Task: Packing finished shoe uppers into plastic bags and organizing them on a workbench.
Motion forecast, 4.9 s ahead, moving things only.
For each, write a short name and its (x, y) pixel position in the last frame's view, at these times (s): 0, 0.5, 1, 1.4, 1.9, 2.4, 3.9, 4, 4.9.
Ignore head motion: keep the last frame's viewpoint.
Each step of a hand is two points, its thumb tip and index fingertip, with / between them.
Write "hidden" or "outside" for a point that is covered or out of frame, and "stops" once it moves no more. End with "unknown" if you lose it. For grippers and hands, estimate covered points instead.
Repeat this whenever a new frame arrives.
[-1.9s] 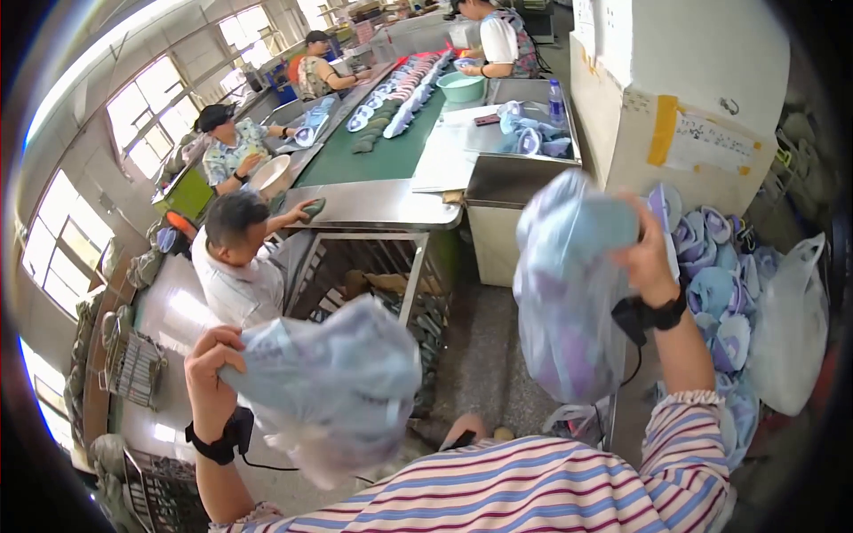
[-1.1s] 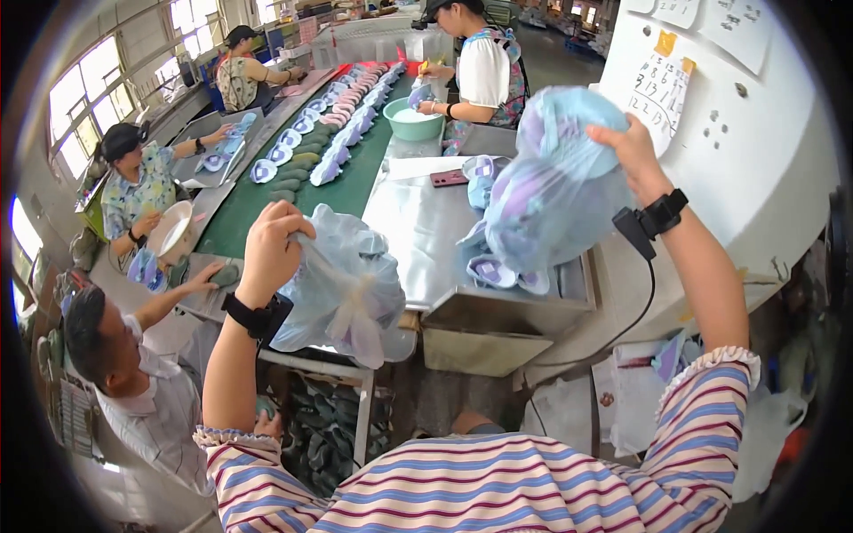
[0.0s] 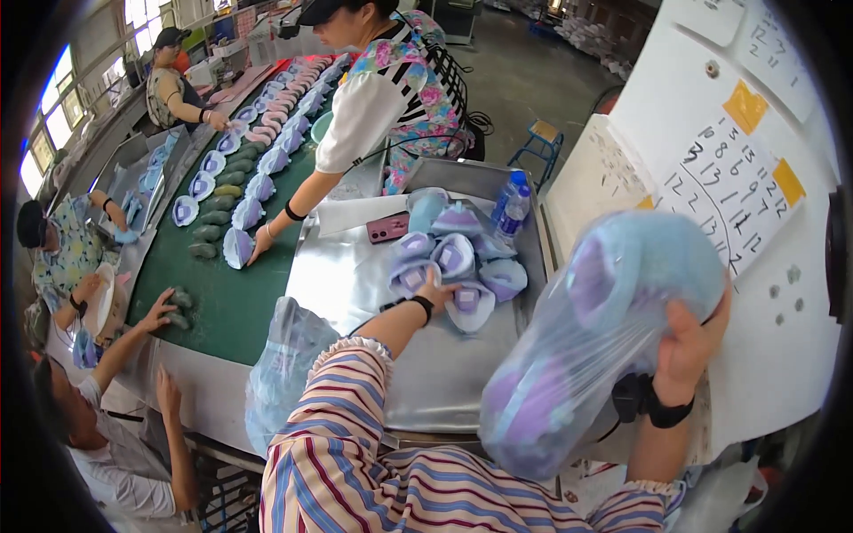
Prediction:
translucent handled bag of shoe uppers: (287, 373) (287, 373) (284, 376) (265, 376) (275, 387) (274, 376) (313, 381) (315, 377) (264, 384)
clear bag of blue and purple shoe uppers: (600, 333) (492, 338) (471, 340) stops
left hand: (443, 305)/(453, 296) (337, 282)/(343, 256) (316, 422)/(313, 392) (250, 371)/(249, 370) (279, 401)/(270, 391) (260, 390)/(254, 381) (269, 379)/(269, 372) (270, 380)/(270, 373) (157, 393)/(142, 386)
right hand: (688, 299)/(709, 257) (560, 338)/(585, 292) (373, 378)/(360, 344) (288, 365)/(284, 355) (268, 395)/(277, 384) (300, 349)/(288, 334) (311, 332)/(296, 319) (316, 324)/(304, 313) (264, 348)/(256, 342)

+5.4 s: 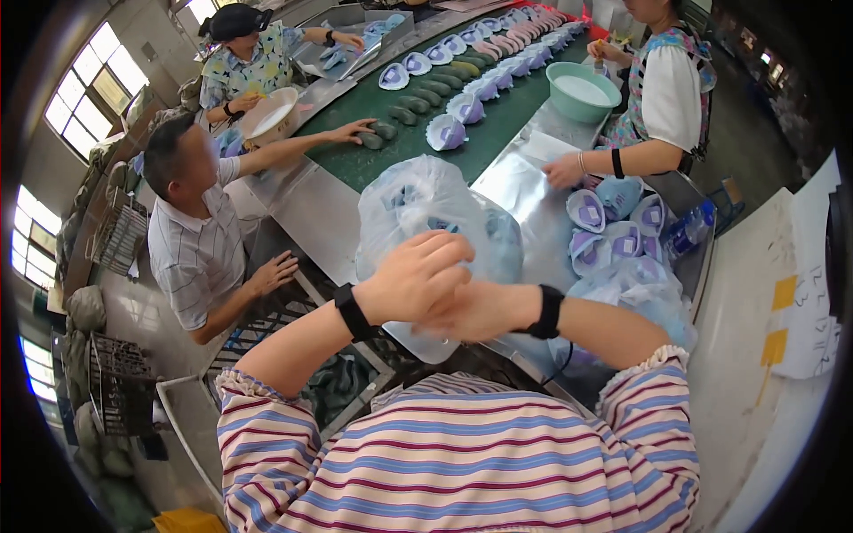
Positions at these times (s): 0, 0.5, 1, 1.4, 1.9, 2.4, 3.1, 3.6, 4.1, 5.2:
translucent handled bag of shoe uppers: (433, 227) (438, 260) (443, 239) (452, 273) (450, 283) stops
small stack of blue shoe uppers: hidden hidden (406, 203) (426, 230) (429, 213) (374, 218) (405, 199) (375, 168) (366, 147) (324, 109)
blue and purple shoe uppers: hidden hidden hidden hidden hidden hidden (458, 197) (491, 170) (531, 149) (504, 165)
left hand: (448, 287)/(453, 275) (359, 312)/(356, 301) (382, 217)/(375, 188) (399, 278)/(416, 260) (409, 222)/(418, 220) (368, 179)/(372, 179) (402, 244)/(414, 195) (374, 218)/(376, 179) (366, 161)/(370, 151) (448, 228)/(423, 214)
right hand: (432, 325)/(440, 323) (534, 257)/(537, 242) (486, 203)/(492, 172) (448, 202)/(426, 194) (459, 210)/(450, 191) (471, 177)/(461, 172) (470, 187)/(463, 187) (506, 172)/(487, 169) (544, 132)/(555, 134) (451, 282)/(435, 259)

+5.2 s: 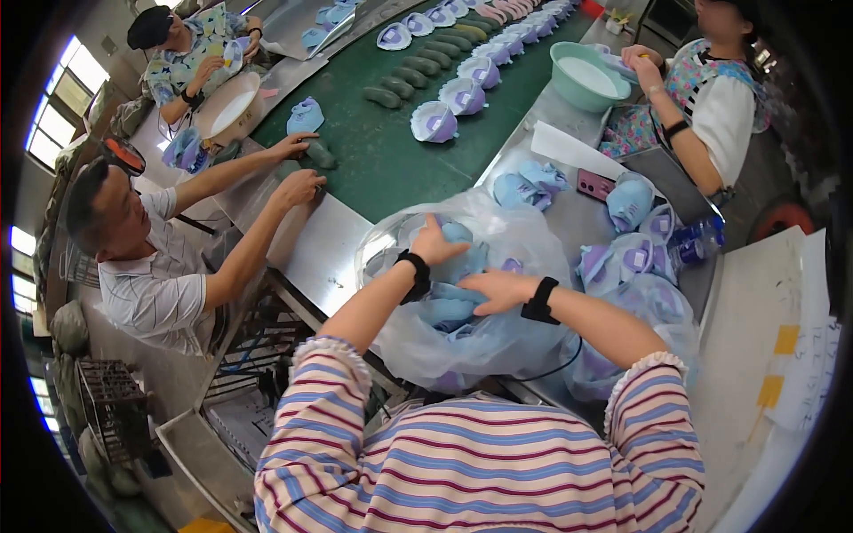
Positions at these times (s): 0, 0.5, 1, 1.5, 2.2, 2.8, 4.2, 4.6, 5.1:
translucent handled bag of shoe uppers: (464, 300) (472, 302) (474, 343) stops
blue laced shoe upper stack: (457, 247) (456, 256) (427, 225) (389, 242) (400, 250) (431, 313) (376, 196) (382, 211) (353, 210)
thick bunch of blue shoe uppers: hidden hidden hidden (514, 227) (557, 230) (569, 239) (541, 185) (514, 193) (428, 275)
left hand: (467, 245)/(433, 223) (455, 264)/(450, 226) (423, 238)/(386, 198) (346, 248)/(338, 235) (368, 251)/(361, 242) (463, 333)/(432, 288) (303, 184)/(321, 175) (319, 192)/(329, 192) (332, 233)/(339, 233)
right hand: (477, 314)/(457, 285) (498, 228)/(509, 214) (506, 223)/(498, 187) (534, 253)/(526, 234) (587, 231)/(572, 220) (603, 269)/(613, 236) (613, 175)/(557, 154) (566, 168)/(523, 156) (459, 287)/(457, 267)

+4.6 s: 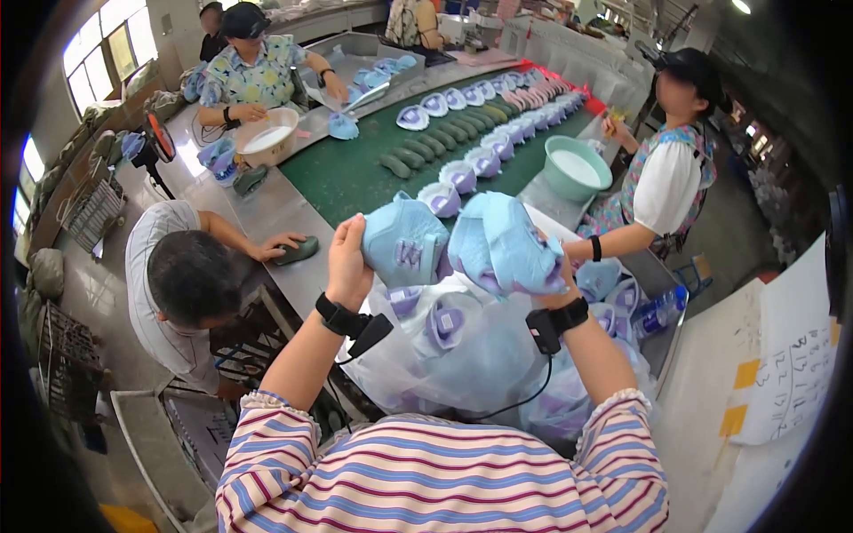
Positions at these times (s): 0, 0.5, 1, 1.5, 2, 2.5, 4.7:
blue laced shoe upper stack: (404, 243) (373, 224) (373, 220) (366, 157) (400, 160) (380, 234) (125, 425)
thick bunch of blue shoe uppers: (504, 247) (434, 289) (428, 304) (422, 304) (539, 271) (565, 286) hidden
left hand: (359, 217)/(366, 220) (368, 245)/(373, 247) (371, 244)/(371, 239) (388, 270)/(384, 250) (383, 194)/(381, 182) (390, 245)/(377, 231) (250, 455)/(238, 445)
right hand: (545, 230)/(514, 219) (456, 301)/(457, 285) (448, 313)/(446, 302) (452, 324)/(455, 305) (542, 288)/(533, 274) (575, 275)/(559, 265) outside

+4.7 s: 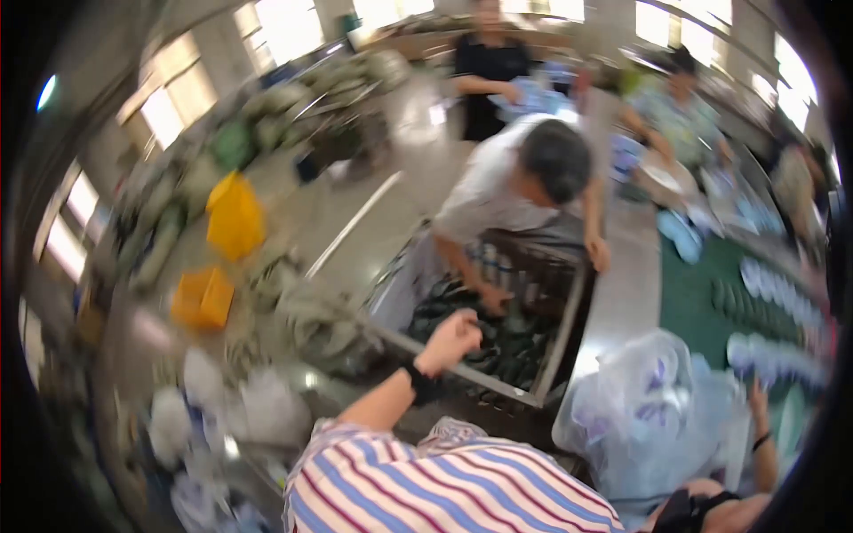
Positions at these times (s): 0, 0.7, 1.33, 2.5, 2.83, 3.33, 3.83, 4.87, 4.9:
left hand: (479, 336)/(479, 320) (236, 527)/(226, 531) (189, 505)/(164, 500) unknown
right hand: outside (246, 454)/(249, 456) (190, 427)/(186, 425) (168, 516)/(157, 523) (236, 528)/(249, 526) outside outside outside outside

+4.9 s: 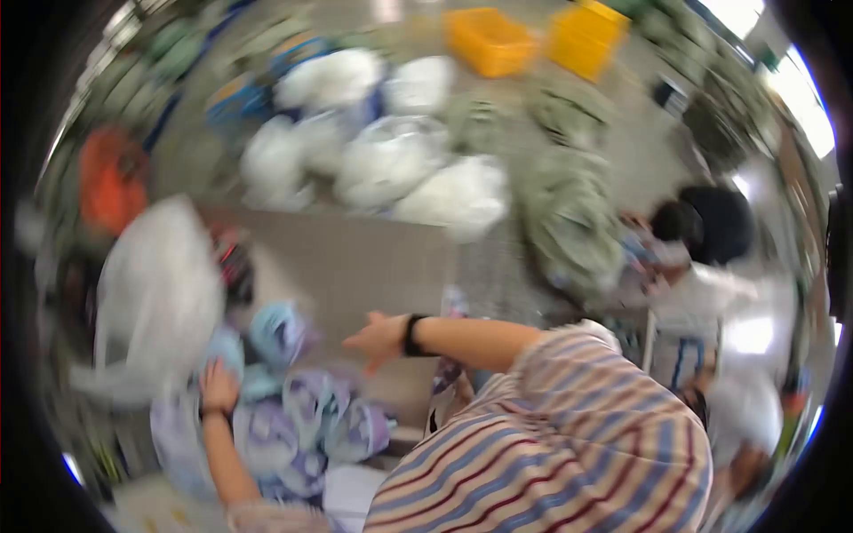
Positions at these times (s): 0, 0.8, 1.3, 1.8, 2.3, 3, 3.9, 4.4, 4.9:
blue shoe upper with purple lining: (280, 333) (284, 359) (283, 356) (225, 450) (258, 485) hidden hidden hidden hidden
blue shoe upper with purple lining: hidden hidden hidden (267, 367) (258, 340) (235, 506) hidden hidden hidden
left hand: (234, 380)/(226, 364) (393, 424)/(362, 413) (377, 446)/(365, 443) (369, 419)/(341, 422) (370, 442)/(346, 443) unknown
right hand: (372, 379)/(351, 345) (304, 380)/(283, 363) (288, 356)/(266, 350) (225, 449)/(210, 436) (263, 329)/(228, 314) (254, 451)/(229, 473) outside outside outside

